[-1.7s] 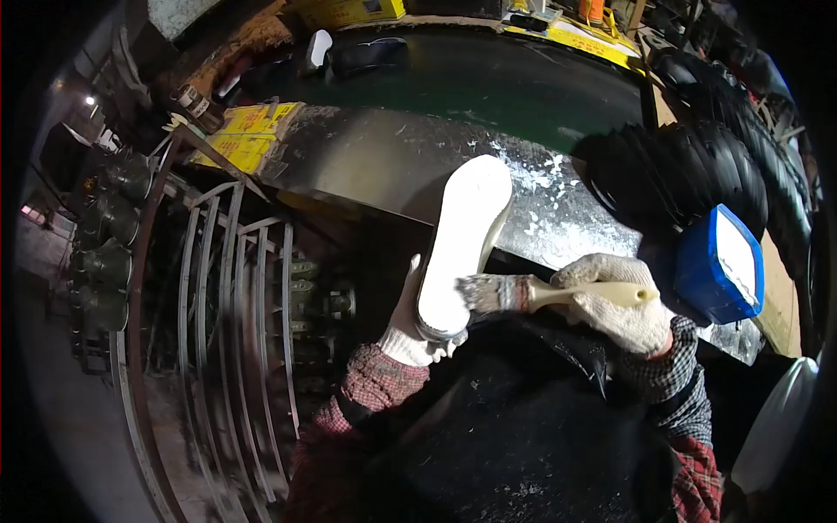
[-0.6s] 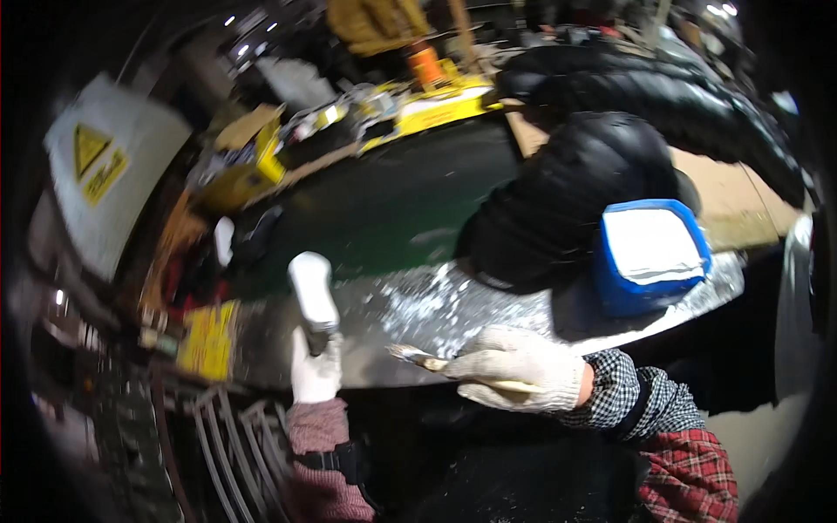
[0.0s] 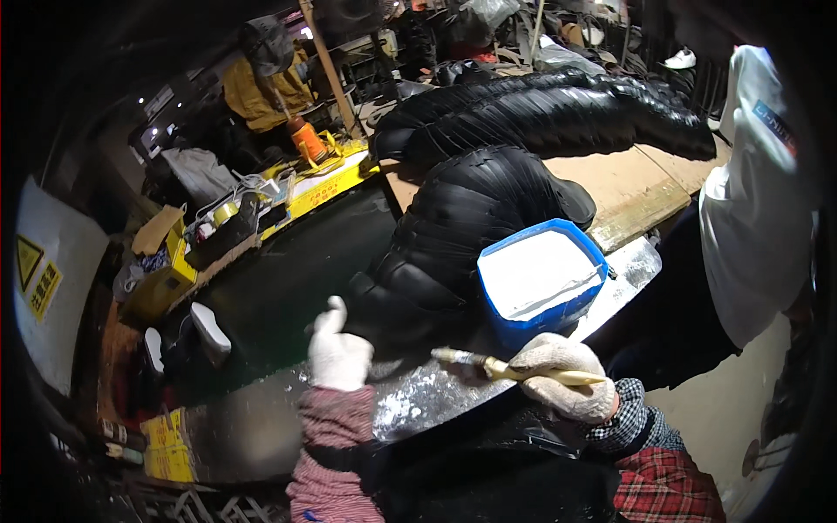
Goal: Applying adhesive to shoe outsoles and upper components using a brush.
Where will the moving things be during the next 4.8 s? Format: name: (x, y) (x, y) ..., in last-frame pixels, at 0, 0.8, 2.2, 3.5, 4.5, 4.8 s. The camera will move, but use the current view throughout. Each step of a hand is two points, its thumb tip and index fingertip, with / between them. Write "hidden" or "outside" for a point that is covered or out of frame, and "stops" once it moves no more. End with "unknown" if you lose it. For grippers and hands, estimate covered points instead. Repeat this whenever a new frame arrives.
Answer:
wooden-handled glue brush: (510, 370) (581, 302) (269, 485) (414, 463) (384, 366) (371, 391)
black shoe upper: (382, 320) (304, 413) (279, 404) (322, 423) (189, 370) (189, 370)
left hand: (331, 293)/(336, 292) (273, 418)/(275, 392) (328, 447)/(331, 435) (348, 443)/(350, 436) (229, 361)/(235, 359) (284, 516)/(278, 505)
right hand: (527, 389)/(517, 367) (593, 307)/(594, 296) (284, 504)/(268, 481) (455, 482)/(425, 458) (401, 369)/(398, 353) (384, 380)/(384, 374)

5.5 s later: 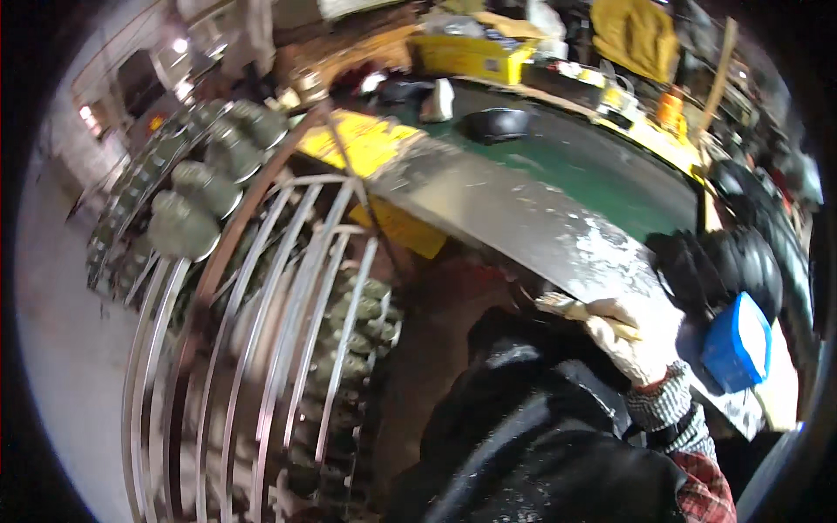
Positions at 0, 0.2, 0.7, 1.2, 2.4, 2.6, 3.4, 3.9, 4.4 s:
wooden-handled glue brush: (582, 312) (678, 291) (749, 361) (629, 291) (620, 348) (597, 345) (617, 303) (730, 349) (750, 360)
green shoe last with white sole: hidden (423, 330) (572, 295) (538, 309) (560, 298) (546, 305) (518, 230) (538, 126) (538, 126)
black shoe upper: hidden hidden hidden hidden hidden hidden hidden (672, 281) (620, 231)
left hand: (277, 472)/(293, 461) (400, 361)/(434, 342) (574, 302)/(597, 307) (498, 302)/(539, 335) (540, 290)/(577, 311) (514, 297)/(556, 307) (506, 218)/(528, 246) (664, 245)/(659, 260) (593, 267)/(596, 246)
right hand: (592, 324)/(595, 311) (688, 313)/(693, 298) (754, 357)/(754, 357) (639, 303)/(636, 287) (633, 363)/(627, 348) (617, 352)/(610, 339) (625, 334)/(617, 314) (730, 375)/(735, 360) (754, 358)/(753, 360)

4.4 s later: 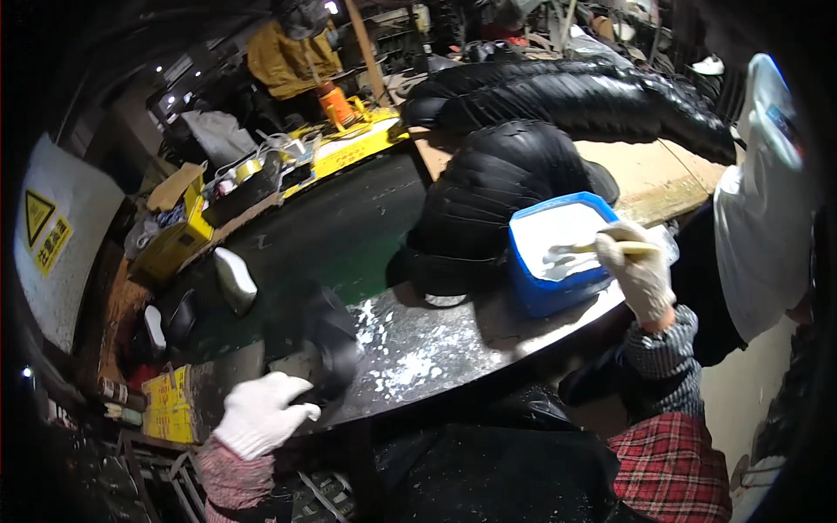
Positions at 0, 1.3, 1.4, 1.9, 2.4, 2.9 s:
wooden-handled glue brush: (595, 247) (419, 349) (429, 328) (305, 443) (419, 385) (456, 336)
black shoe upper: (314, 346) (312, 392) (316, 387) (335, 328) (328, 327) (310, 377)
left hand: (320, 412)/(310, 386) (329, 410)/(333, 401) (339, 408)/(339, 396) (321, 374)/(348, 370) (338, 349)/(353, 331) (330, 393)/(345, 378)
right hand: (598, 241)/(600, 241) (436, 343)/(427, 334) (435, 317)/(426, 310) (329, 463)/(312, 440) (448, 387)/(438, 369) (473, 361)/(456, 341)

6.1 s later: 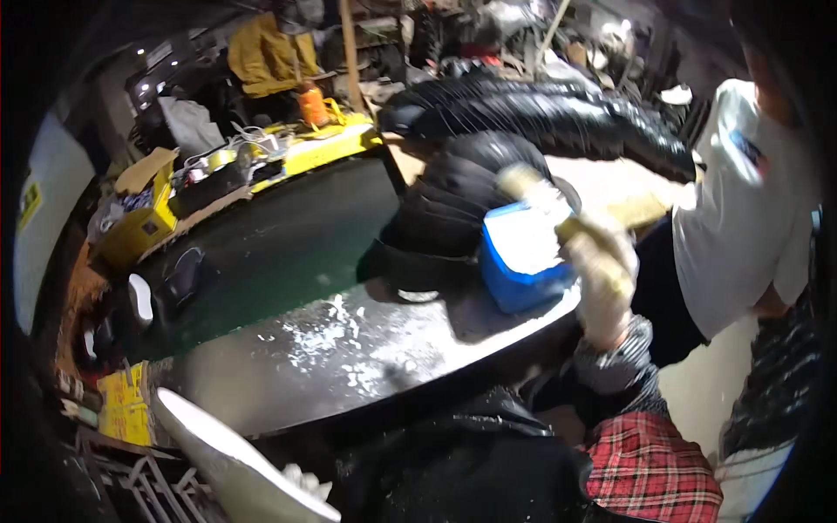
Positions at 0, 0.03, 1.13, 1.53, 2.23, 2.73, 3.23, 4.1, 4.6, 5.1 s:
wooden-handled glue brush: (562, 222) (580, 213) (367, 336) (340, 380) (397, 462) (385, 395) (381, 374) (568, 247) (585, 273) (353, 282)
green shoe last with white sole: (242, 464) (252, 458) (331, 423) (333, 421) (334, 426) (327, 431) (226, 348) (169, 279) stops
black shoe upper: hidden hidden hidden hidden hidden hidden hidden (302, 308) (293, 357) (301, 383)
left hand: outside/(281, 470) outside/(285, 463) (307, 468)/(342, 439) (311, 457)/(349, 434) (308, 451)/(345, 425) (304, 474)/(345, 450) (207, 375)/(231, 372) (308, 371)/(303, 359) (270, 359)/(261, 334) (314, 395)/(321, 388)
right hand: (564, 259)/(555, 243) (601, 228)/(588, 220) (369, 336)/(363, 332) (343, 388)/(345, 378) (427, 464)/(403, 453) (406, 413)/(399, 405) (413, 399)/(391, 380) (569, 241)/(571, 236) (602, 277)/(599, 271) (378, 291)/(366, 272)

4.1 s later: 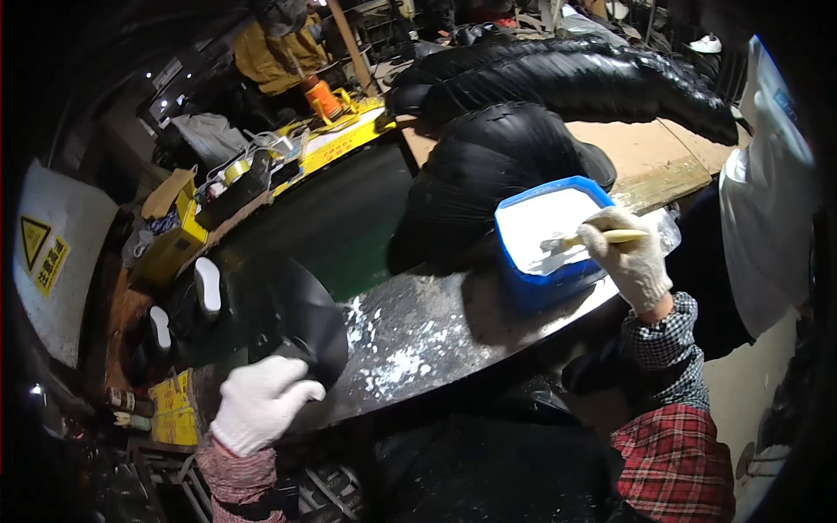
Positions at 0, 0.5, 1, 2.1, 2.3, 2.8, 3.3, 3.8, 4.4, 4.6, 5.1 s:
wooden-handled glue brush: (588, 239) (612, 267) (339, 305) (405, 365) (410, 406) (435, 288) (495, 288) (468, 348) (447, 293) (396, 303) (351, 359)
black shoe upper: (303, 327) (313, 364) (313, 392) (307, 319) (312, 312) (301, 359) (331, 371) (281, 341) (206, 306) stops
left hand: (312, 387)/(308, 376) (293, 366)/(285, 342) (331, 401)/(338, 393) (305, 329)/(318, 334) (299, 335)/(316, 338) (330, 368)/(338, 353) (366, 382)/(375, 372) (281, 360)/(304, 350) (334, 482)/(348, 477) (335, 492)/(334, 488) (305, 482)/(308, 473)
right hand: (588, 233)/(592, 225) (631, 273)/(628, 265) (361, 314)/(353, 293) (431, 394)/(417, 361) (429, 399)/(418, 375) (446, 315)/(434, 295) (498, 309)/(490, 289) (472, 377)/(466, 350) (476, 296)/(466, 275) (411, 310)/(409, 286) (356, 376)/(354, 354)

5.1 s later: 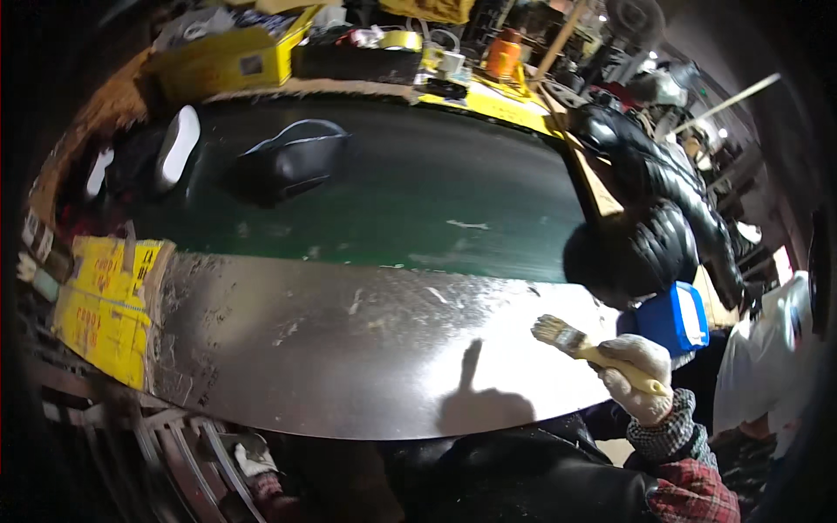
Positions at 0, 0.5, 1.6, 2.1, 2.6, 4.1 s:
wooden-handled glue brush: (595, 356) (695, 335) (614, 348) (633, 403) (631, 435) (627, 428)
green shoe last with white sole: hidden outside (581, 428) (572, 427) (632, 450) (532, 349)
left hand: (239, 447)/(242, 435) outside/(329, 502) (452, 461)/(515, 452) (444, 452)/(512, 448) (487, 440)/(544, 426) (404, 356)/(425, 352)
right hand: (602, 375)/(604, 352) (701, 346)/(703, 327) (620, 361)/(607, 344) (648, 383)/(632, 383) (647, 438)/(627, 435) (638, 441)/(636, 440)

